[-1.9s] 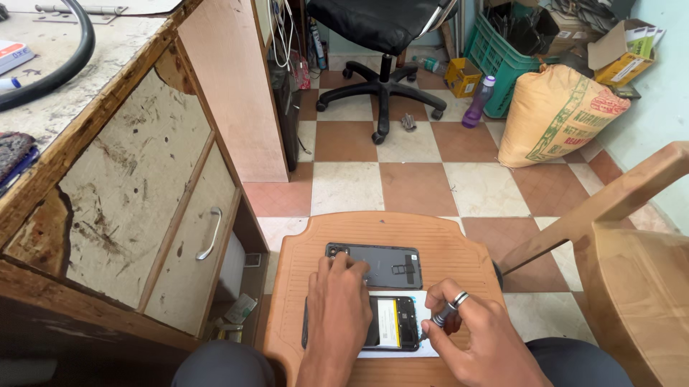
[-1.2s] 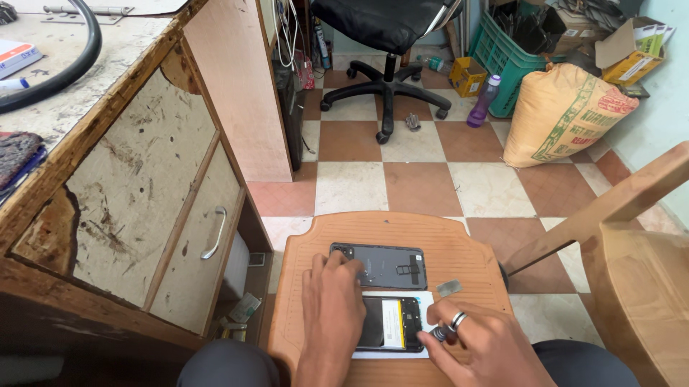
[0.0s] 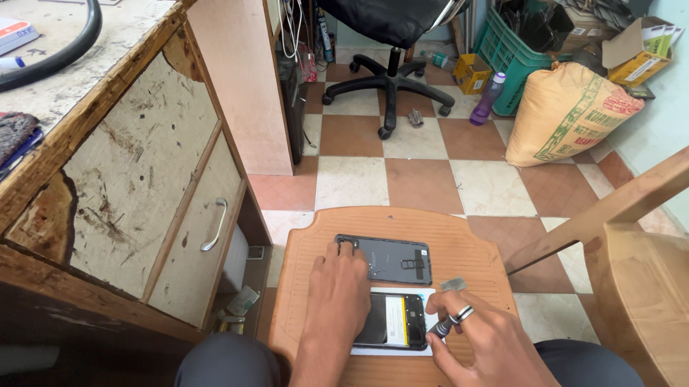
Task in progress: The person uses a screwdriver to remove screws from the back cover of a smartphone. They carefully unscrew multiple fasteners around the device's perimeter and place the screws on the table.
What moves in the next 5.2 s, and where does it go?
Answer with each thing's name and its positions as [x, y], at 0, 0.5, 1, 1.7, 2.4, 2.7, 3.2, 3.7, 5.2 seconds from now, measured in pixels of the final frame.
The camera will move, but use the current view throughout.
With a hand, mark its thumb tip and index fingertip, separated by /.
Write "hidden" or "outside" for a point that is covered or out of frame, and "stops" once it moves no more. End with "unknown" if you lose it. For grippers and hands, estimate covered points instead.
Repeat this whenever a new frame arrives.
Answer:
silver precision screwdriver: [444, 327] [444, 330] [448, 327] [459, 316] [465, 303] [465, 303] [460, 299] [454, 297] [439, 294]
left hand: [352, 281]/[354, 270] [373, 278]/[365, 274] [404, 301]/[396, 288] [410, 319]/[398, 311] [420, 319]/[397, 307] [421, 316]/[394, 307] [419, 330]/[414, 295] [358, 282]/[369, 264] [348, 291]/[356, 273]
right hand: [430, 336]/[432, 308] [437, 341]/[437, 317] [433, 338]/[440, 318] [435, 316]/[455, 312] [450, 302]/[469, 297] [450, 303]/[469, 298] [445, 305]/[460, 291] [440, 304]/[452, 288] [428, 306]/[424, 275]

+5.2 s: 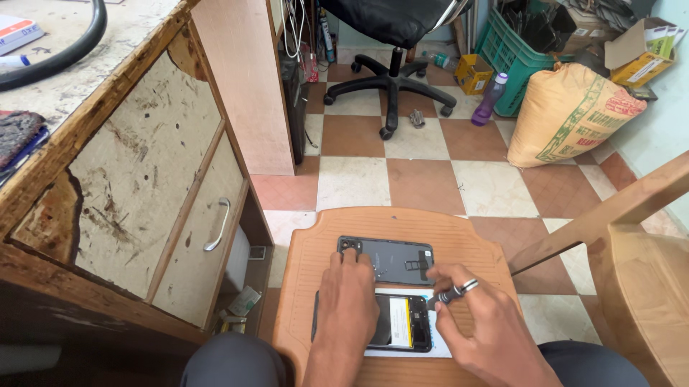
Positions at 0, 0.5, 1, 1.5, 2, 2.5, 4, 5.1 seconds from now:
silver precision screwdriver: [448, 296] [453, 305] [447, 297] [470, 286] [465, 287] [466, 288] [467, 305] [456, 315]
left hand: [355, 292]/[364, 274] [384, 282]/[383, 277] [413, 306]/[407, 289] [400, 301]/[392, 286] [396, 303]/[392, 288] [403, 300]/[391, 287] [381, 278]/[389, 268] [366, 281]/[378, 255]
right hand: [437, 307]/[433, 276] [441, 316]/[443, 279] [434, 306]/[436, 275] [458, 282]/[470, 278] [452, 283]/[463, 279] [446, 286]/[465, 284] [456, 316]/[463, 301] [436, 324]/[446, 299]

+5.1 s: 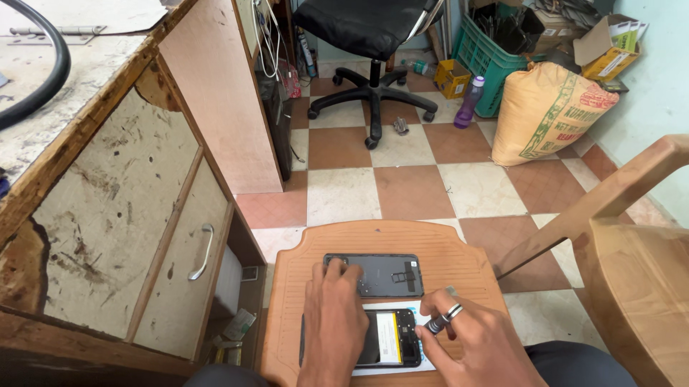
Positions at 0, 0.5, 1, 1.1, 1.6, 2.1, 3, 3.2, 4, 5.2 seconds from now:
silver precision screwdriver: [437, 324] [433, 328] [432, 329] [431, 328] [433, 325] [436, 322] [467, 286] [466, 287] [463, 288] [433, 324]
left hand: [348, 297]/[358, 270] [342, 296]/[355, 279] [339, 296]/[350, 283] [341, 294]/[350, 282] [364, 276]/[362, 280] [376, 277]/[378, 301] [390, 281]/[399, 301] [394, 281]/[401, 302] [397, 281]/[404, 302] [353, 292]/[358, 276]
right hand: [418, 335]/[427, 308] [421, 337]/[422, 309] [422, 339]/[432, 318] [425, 350]/[429, 323] [425, 338]/[425, 314] [425, 333]/[424, 309] [458, 292]/[481, 282] [456, 294]/[477, 282] [452, 294]/[472, 281] [418, 336]/[429, 320]

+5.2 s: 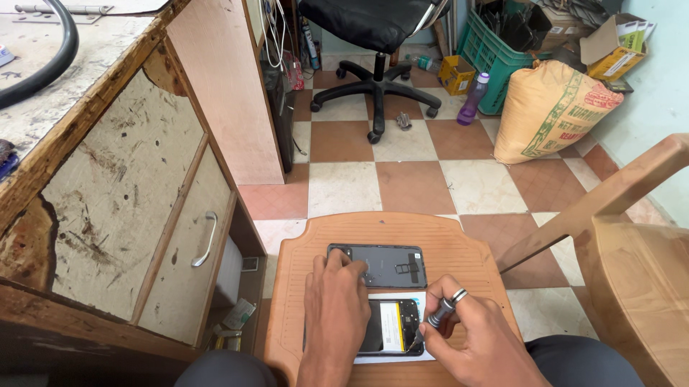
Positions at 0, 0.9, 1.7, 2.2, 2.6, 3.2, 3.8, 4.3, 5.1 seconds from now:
silver precision screwdriver: [438, 316] [469, 347] [468, 349] [459, 349] [421, 348] [424, 350] [424, 348] [426, 346] [449, 338]
left hand: [358, 282]/[363, 267] [356, 282]/[361, 276] [357, 285]/[360, 283] [354, 286]/[359, 283] [348, 287]/[361, 270] [355, 281]/[356, 278] [355, 285]/[355, 278] [364, 278]/[356, 272] [395, 306]/[383, 296]
right hand: [423, 327]/[434, 312] [457, 353]/[487, 340] [451, 350]/[483, 336] [433, 346]/[461, 340] [410, 344]/[416, 331] [412, 361]/[417, 323] [422, 353]/[416, 322] [421, 347]/[418, 323] [426, 336]/[442, 334]

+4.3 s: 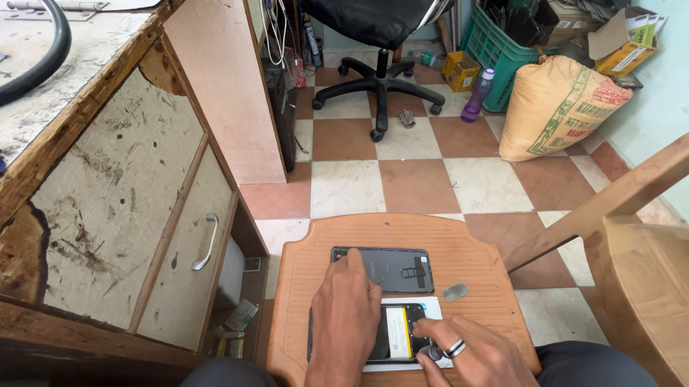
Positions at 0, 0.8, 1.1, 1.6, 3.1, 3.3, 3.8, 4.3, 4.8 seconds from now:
silver precision screwdriver: [433, 352] [457, 343] [486, 307] [479, 311] [433, 294] [432, 294] [433, 292] [439, 291] [436, 297]
left hand: [368, 282]/[360, 275] [401, 311]/[388, 301] [425, 311]/[402, 300] [428, 315]/[409, 298] [361, 293]/[366, 293] [364, 297]/[367, 295] [375, 287]/[374, 287] [376, 298]/[380, 306] [381, 308]/[381, 310]
right hand: [428, 353]/[425, 329] [433, 342]/[449, 339] [479, 310]/[499, 296] [472, 315]/[491, 304] [418, 302]/[424, 287] [423, 307]/[427, 285] [417, 301]/[423, 276] [420, 299]/[429, 278] [418, 304]/[428, 289]

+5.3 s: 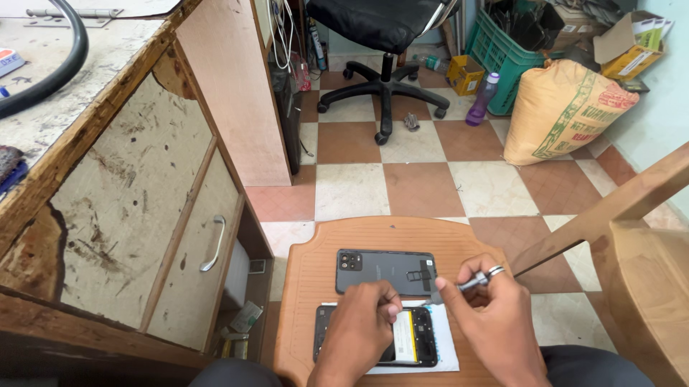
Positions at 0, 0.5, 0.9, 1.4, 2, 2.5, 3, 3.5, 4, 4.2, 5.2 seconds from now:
silver precision screwdriver: [465, 285] [454, 286] [456, 286] [461, 286] [459, 287] [428, 296] [401, 298] [385, 295] [375, 285] [377, 284] [380, 293]
left hand: [389, 306]/[392, 314] [393, 307]/[395, 309] [394, 308]/[396, 311] [405, 306]/[404, 305] [330, 386]/[324, 312] [346, 382]/[334, 311] [361, 384]/[350, 317] [362, 383]/[350, 314] [361, 383]/[352, 306] [361, 383]/[349, 308] [343, 373]/[348, 312]
right hand: [440, 280]/[462, 287] [441, 284]/[457, 280] [442, 283]/[458, 280] [445, 291]/[458, 276] [446, 286]/[457, 281] [414, 296]/[435, 273] [394, 299]/[417, 256] [375, 305]/[385, 253] [362, 295]/[357, 262] [370, 297]/[361, 257] [369, 307]/[371, 284]

